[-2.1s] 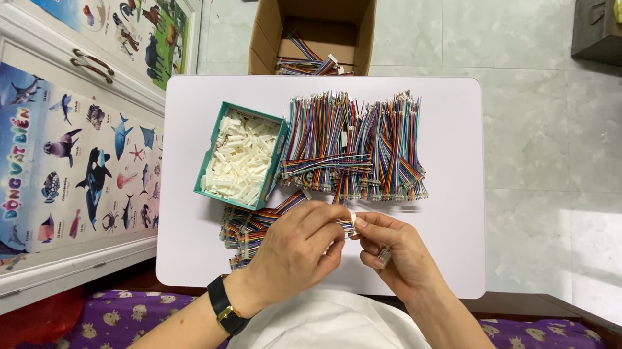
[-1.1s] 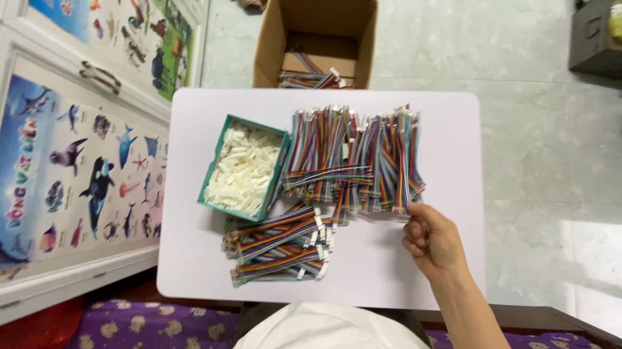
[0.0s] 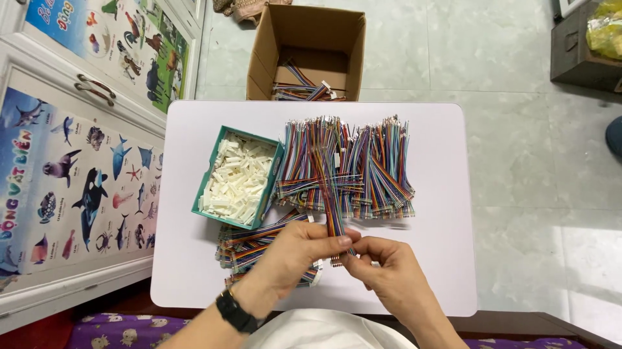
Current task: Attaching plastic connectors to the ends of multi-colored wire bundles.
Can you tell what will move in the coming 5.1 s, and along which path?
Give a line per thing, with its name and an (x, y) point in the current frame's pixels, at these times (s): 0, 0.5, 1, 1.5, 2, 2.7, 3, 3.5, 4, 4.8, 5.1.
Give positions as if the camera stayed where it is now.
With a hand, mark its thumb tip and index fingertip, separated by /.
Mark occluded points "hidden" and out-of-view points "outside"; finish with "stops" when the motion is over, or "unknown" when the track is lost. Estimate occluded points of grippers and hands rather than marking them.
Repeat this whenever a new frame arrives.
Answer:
rainbow wire bundle: (328, 206) (334, 232) (337, 269) (326, 279) (323, 272) (319, 285) (316, 275) (308, 263) (301, 279) (289, 270) (286, 269)
left hand: (345, 242)/(344, 247) (341, 227)/(351, 229) (355, 252)/(360, 258) (347, 256)/(351, 263) (345, 254)/(350, 258) (341, 258)/(347, 265) (341, 239)/(348, 247) (336, 232)/(343, 237) (336, 266)/(342, 271) (335, 259)/(337, 267) (336, 257)/(336, 264)
right hand: (343, 261)/(338, 260) (346, 278)/(340, 279) (366, 215)/(352, 226) (358, 213)/(342, 234) (363, 217)/(349, 230) (354, 213)/(334, 233) (349, 214)/(339, 223) (365, 225)/(343, 215) (353, 247)/(344, 234) (362, 250)/(348, 244) (362, 247)/(349, 241)

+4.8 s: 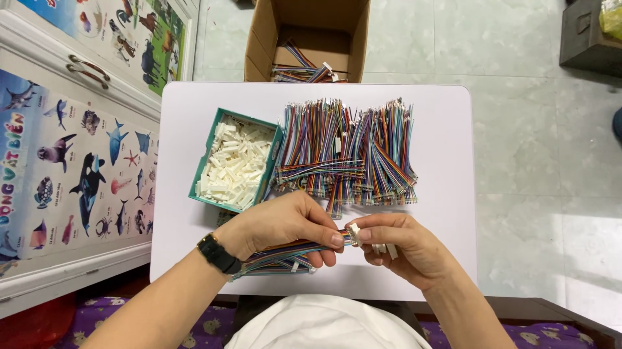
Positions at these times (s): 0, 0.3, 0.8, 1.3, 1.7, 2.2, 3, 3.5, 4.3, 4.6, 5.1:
rainbow wire bundle: (292, 253) (289, 252) (288, 246) (286, 251) (291, 238) (283, 240) (259, 243) (259, 243) (259, 243) hidden hidden
rainbow wire bundle: hidden hidden hidden hidden hidden hidden (400, 161) (424, 183) (359, 179) (337, 215) (340, 259)
white plastic connector: (355, 234) (355, 232) (347, 226) (338, 236) (347, 225) (340, 228) hidden hidden hidden hidden hidden
left hand: (338, 242)/(340, 251) (339, 241)/(339, 248) (335, 237)/(335, 241) (333, 248)/(326, 257) (332, 229)/(323, 241) (326, 230)/(332, 241) (362, 204)/(373, 205) (380, 179)/(399, 184) (365, 209)/(372, 210) (331, 165)/(342, 167) (364, 232)/(360, 238)
right hand: (364, 235)/(351, 229) (365, 232)/(352, 226) (352, 230)/(350, 220) (343, 244)/(337, 239) (353, 230)/(347, 222) (339, 233)/(339, 221) (432, 170)/(434, 185) (423, 235)/(413, 241) (364, 233)/(365, 246) (348, 270)/(340, 275) (370, 198)/(361, 203)

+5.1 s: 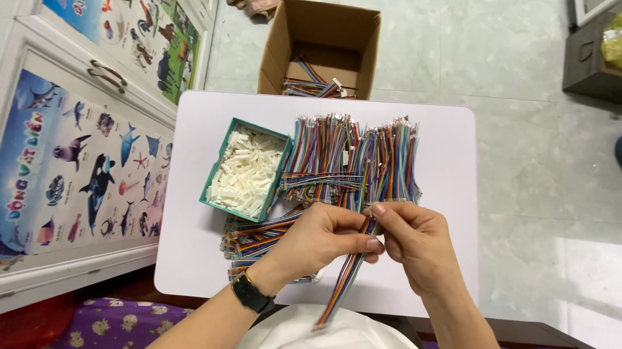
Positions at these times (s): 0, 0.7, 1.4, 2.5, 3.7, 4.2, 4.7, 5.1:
rainbow wire bundle: (349, 269) (337, 271) (335, 269) (331, 269) (308, 281) (311, 268) (305, 250) (302, 252)
white plastic connector: hidden hidden hidden hidden (360, 251) (360, 242) (360, 232) (361, 229)
handful of white plastic connectors: hidden hidden hidden hidden (372, 263) (369, 271) (370, 242) (372, 248)
left hand: (374, 243)/(370, 249) (365, 246)/(367, 251) (362, 240)/(367, 247) (356, 239)/(361, 243) (349, 271)/(352, 276) (349, 261)/(354, 265) (350, 233)/(357, 236) (352, 242)/(356, 243)
right hand: (380, 210)/(370, 214) (376, 221)/(369, 222) (373, 217)/(366, 217) (377, 208)/(353, 223) (365, 249)/(355, 239) (360, 256)/(345, 243) (369, 228)/(364, 217) (369, 237)/(360, 225)

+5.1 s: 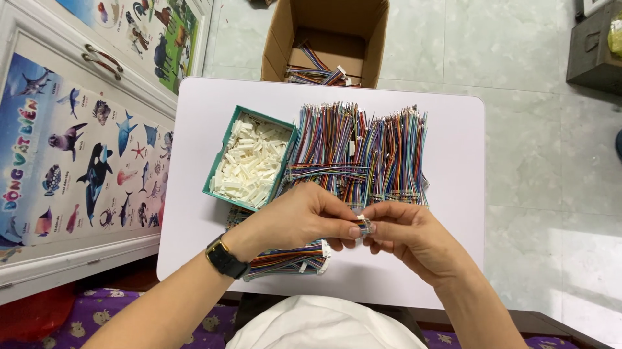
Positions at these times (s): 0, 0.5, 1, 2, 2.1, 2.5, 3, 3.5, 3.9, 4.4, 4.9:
rainbow wire bundle: (303, 245) (297, 253) stops
white plastic connector: (363, 222) (363, 235) (361, 235) (359, 238) (360, 238) (358, 238) (361, 244) stops
handful of white plastic connectors: (374, 241) (378, 249) (378, 250) (384, 260) (384, 260) (382, 260) (385, 263) stops
left hand: (354, 234)/(358, 236) (345, 244)/(346, 252) (344, 244)/(344, 252) (343, 250)/(342, 257) (343, 250)/(341, 256) (342, 251)/(341, 257) (342, 252)/(342, 258) (343, 251)/(344, 258) (344, 250)/(343, 259) (345, 251)/(344, 259) (342, 259)/(341, 265)
right hand: (371, 230)/(362, 218) (373, 237)/(360, 225) (370, 234)/(356, 222) (368, 239)/(355, 226) (368, 239)/(356, 226) (367, 241)/(356, 228) (368, 246)/(356, 234) (368, 244)/(356, 231) (366, 243)/(357, 230) (368, 246)/(358, 233) (366, 248)/(356, 235)

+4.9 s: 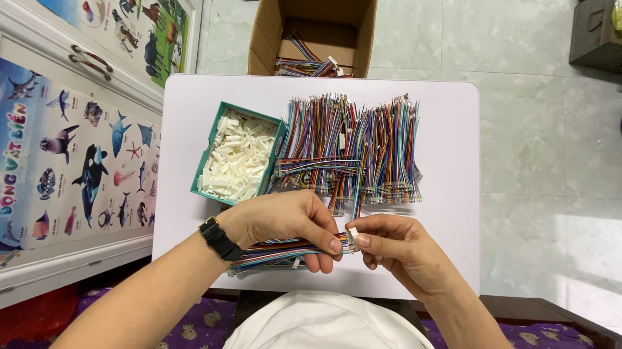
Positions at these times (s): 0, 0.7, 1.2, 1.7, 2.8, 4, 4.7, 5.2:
rainbow wire bundle: (289, 252) (293, 250) (293, 252) (290, 230) (294, 204) (280, 250) stops
rainbow wire bundle: hidden hidden hidden hidden hidden (346, 189) (321, 246) (316, 241)
white plastic connector: (353, 237) (355, 233) (352, 230) (343, 217) (347, 212) (331, 255) hidden hidden
handful of white plastic connectors: (378, 258) (384, 257) (381, 233) (371, 216) hidden hidden hidden hidden
left hand: (335, 252)/(335, 258) (342, 245)/(339, 252) (343, 242)/(340, 252) (331, 224)/(326, 243) (324, 213)/(332, 197) (353, 173)/(362, 185) (356, 223)/(341, 235) (352, 222)/(341, 234)
right hand: (360, 241)/(351, 227) (361, 238)/(354, 225) (355, 236)/(350, 228) (347, 226)/(343, 217) (396, 209)/(405, 215) (349, 255)/(338, 252) (385, 194)/(365, 211) (378, 199)/(356, 202)

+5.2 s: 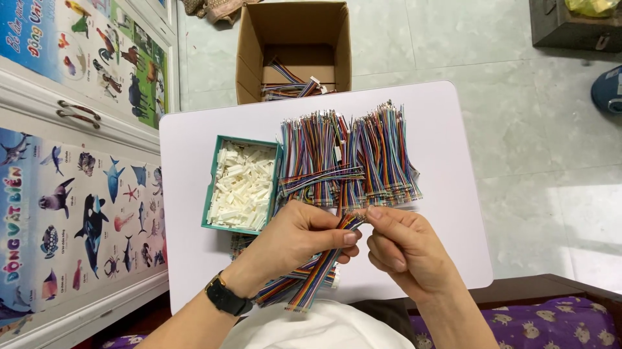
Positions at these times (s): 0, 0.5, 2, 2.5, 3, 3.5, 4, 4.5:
rainbow wire bundle: (325, 263) (327, 270) (320, 271) (313, 262) (309, 278) (303, 279) (305, 279) (303, 272)
white plastic connector: hidden hidden hidden (374, 241) (362, 251) (361, 263) (363, 269) (361, 264)
handful of white plastic connectors: hidden hidden hidden (373, 254) (384, 272) (395, 290) (397, 291) hidden
left hand: (355, 240)/(346, 253) (357, 248)/(349, 257) (355, 236)/(361, 242) (346, 232)/(356, 234) (351, 264)/(357, 269) (348, 276)/(351, 283) (348, 279)/(349, 286) (348, 274)/(347, 280)
right hand: (375, 213)/(355, 219) (372, 213)/(380, 239) (376, 216)/(353, 226) (378, 245)/(366, 208) (363, 255)/(353, 246) (368, 272)/(356, 261) (375, 270)/(358, 263) (367, 269)/(360, 263)

